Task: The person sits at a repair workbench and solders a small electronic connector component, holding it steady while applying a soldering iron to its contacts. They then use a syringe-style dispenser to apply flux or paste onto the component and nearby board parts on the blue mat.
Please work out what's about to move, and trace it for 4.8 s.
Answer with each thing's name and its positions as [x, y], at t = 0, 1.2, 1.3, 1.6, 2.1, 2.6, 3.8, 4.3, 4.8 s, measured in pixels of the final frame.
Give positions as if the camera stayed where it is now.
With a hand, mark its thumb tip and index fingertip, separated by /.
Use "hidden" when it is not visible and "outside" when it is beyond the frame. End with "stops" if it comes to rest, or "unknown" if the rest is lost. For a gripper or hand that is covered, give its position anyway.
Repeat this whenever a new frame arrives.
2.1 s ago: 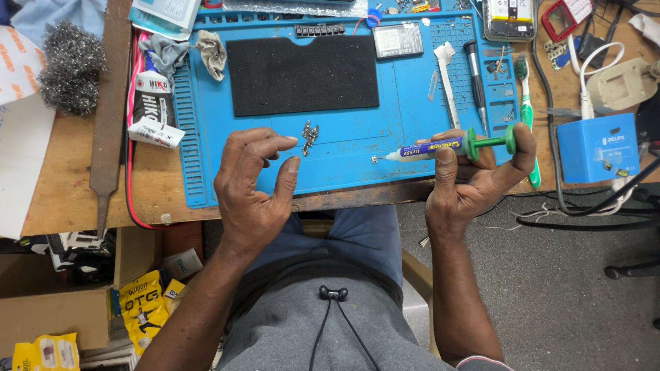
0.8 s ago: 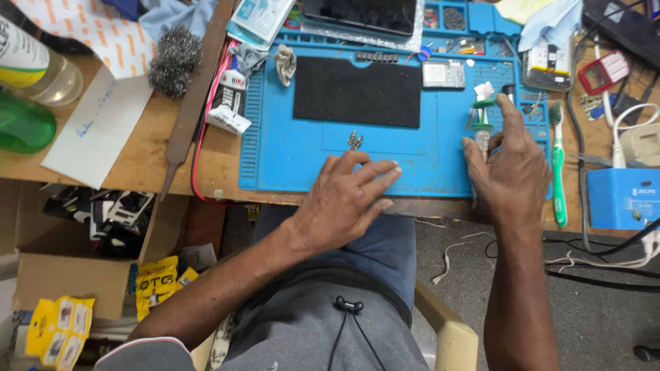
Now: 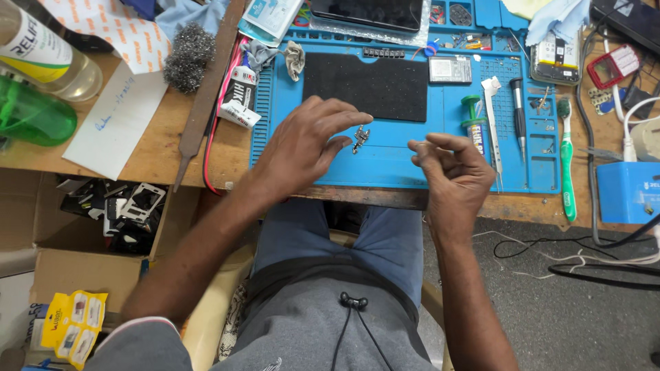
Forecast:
small dark circuit board: [360, 139] [376, 125] stops
left hand: [351, 144]/[372, 117] [372, 122]/[380, 109] [372, 122]/[380, 109] [371, 122]/[377, 110] [372, 123]/[375, 114] [375, 125]/[377, 118] [374, 129]/[373, 123] [370, 121]/[373, 111] [372, 121]/[376, 111]
right hand: [420, 146]/[426, 138] [400, 142]/[415, 121] [395, 141]/[408, 119] [392, 136]/[409, 114] [387, 136]/[405, 115] [385, 139]/[403, 114] [384, 139]/[403, 112] [412, 137]/[412, 120] [390, 131]/[384, 135]

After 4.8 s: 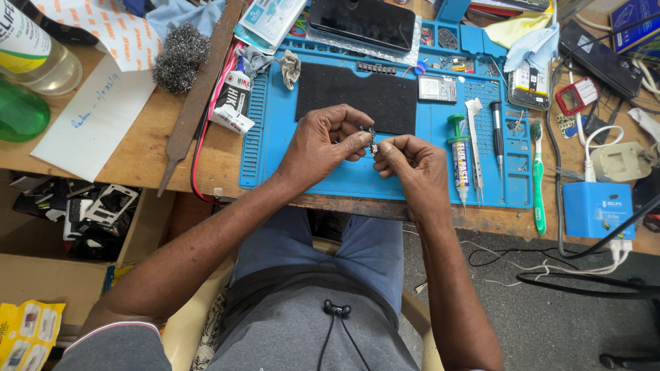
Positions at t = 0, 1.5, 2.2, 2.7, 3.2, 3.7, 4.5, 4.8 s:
flux paste syringe with green plunger: [460, 158] [460, 158] [460, 158] [460, 158] [456, 147] [474, 156] [471, 150] [469, 152]
tiny silver connector: [375, 148] [400, 174] [400, 174] [400, 174] [400, 174] [400, 174] [402, 164] [400, 164]
small dark circuit board: [372, 140] [332, 134] stops
left hand: [368, 136]/[371, 126] [373, 177]/[378, 172] [395, 178]/[400, 178] [381, 177]/[390, 166] [378, 174]/[385, 165] [377, 194]/[387, 176] [382, 194]/[394, 168] [381, 193]/[393, 167]
right hand: [384, 146]/[378, 149] [468, 178]/[472, 169] [521, 190]/[538, 172] [631, 166]/outside [448, 161]/[467, 132] [459, 156]/[542, 149] [449, 156]/[522, 147] [449, 156]/[521, 148]

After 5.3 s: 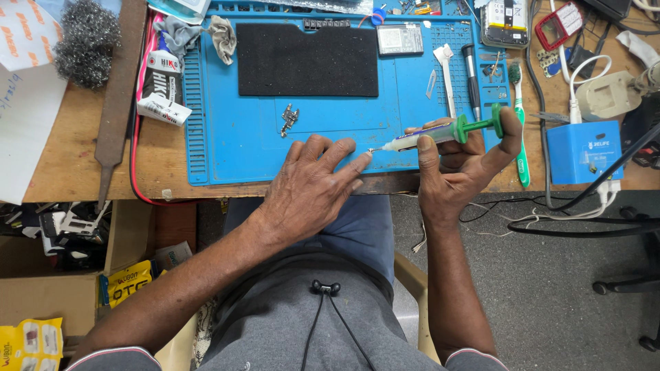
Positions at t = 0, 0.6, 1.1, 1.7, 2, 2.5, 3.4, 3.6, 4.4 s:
flux paste syringe with green plunger: [443, 134] [452, 136] [457, 140] [449, 142] [443, 143] stops
left hand: [359, 187]/[367, 156] [379, 201]/[377, 158] [370, 207]/[376, 168] [364, 202]/[372, 167] stops
right hand: [424, 135]/[502, 120] [437, 135]/[522, 128] [441, 138]/[529, 134] [431, 142]/[512, 134] [426, 143]/[505, 132] [426, 146]/[504, 137] stops

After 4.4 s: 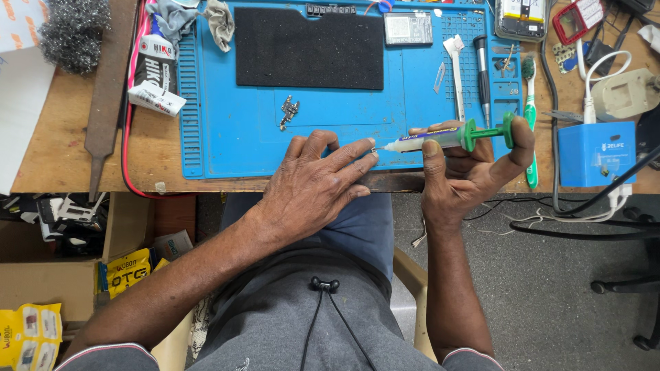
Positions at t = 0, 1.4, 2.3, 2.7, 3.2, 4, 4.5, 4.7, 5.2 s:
flux paste syringe with green plunger: [448, 137] [448, 135] [450, 133] [451, 132] [452, 130] [451, 31] [439, 45] stops
tiny silver connector: [373, 150] hidden [374, 144] [374, 144] [374, 144] [369, 146] [365, 147] [363, 147] [359, 148]
right hand: [432, 138]/[515, 132] [430, 136]/[513, 129] [435, 133]/[516, 122] [434, 131]/[515, 123] [435, 129]/[517, 121] [448, 25]/outside outside outside [490, 163]/[522, 132]

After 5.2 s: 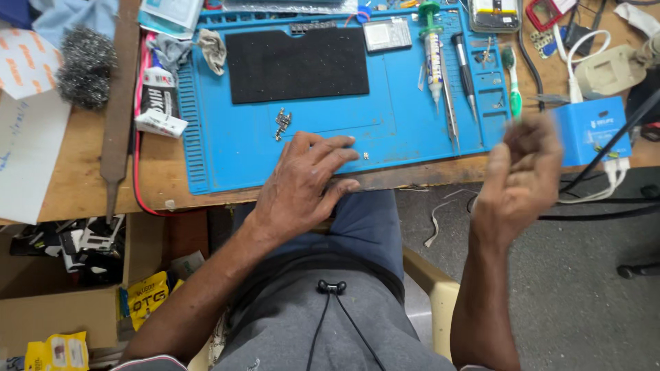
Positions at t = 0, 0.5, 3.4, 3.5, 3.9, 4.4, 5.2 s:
yellow soldering iron: outside outside [562, 102] [560, 102] [552, 98] [561, 95] [556, 99]
clear bubble wrap sleeve: [292, 6] [292, 6] [292, 6] [292, 6] [292, 6] [292, 6] outside
right hand: [497, 151]/[524, 120] outside [556, 115]/[556, 116] [559, 112]/[553, 116] [553, 110]/[545, 116] [552, 112]/[557, 108] [555, 110]/[554, 116]

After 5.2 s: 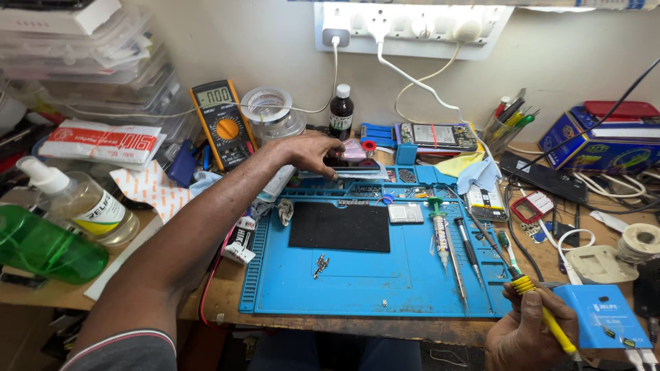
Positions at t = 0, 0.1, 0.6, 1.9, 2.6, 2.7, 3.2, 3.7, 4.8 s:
yellow soldering iron: [523, 285] [524, 285] [521, 282] [516, 283] outside outside [584, 300] [577, 293] hidden
black notched rectangular sheet: [339, 227] [339, 227] [340, 225] [296, 197] [259, 157] stops
clear bubble wrap sleeve: [345, 174] [346, 183] [355, 188] stops
light blue cloth: [480, 175] [480, 175] [480, 175] [480, 175] [480, 175] [480, 175] [480, 175] [486, 131] [473, 173]
yellow cloth: [457, 164] [457, 164] [457, 164] [457, 164] [457, 164] [457, 164] [457, 164] [491, 149] [446, 188]
left hand: [337, 182]/[346, 148] [336, 188]/[348, 150] [312, 246]/[326, 216] [265, 178]/[276, 178] [346, 210]/[356, 185] [382, 221]/[395, 199] [490, 213]/[499, 193] [500, 137]/[490, 132] [435, 292]/[451, 276]
right hand: [534, 295]/[536, 300] [532, 296]/[534, 302] [533, 294]/[532, 294] [526, 292]/[532, 292] outside outside [582, 314]/[588, 304] [582, 310]/[586, 299] unknown

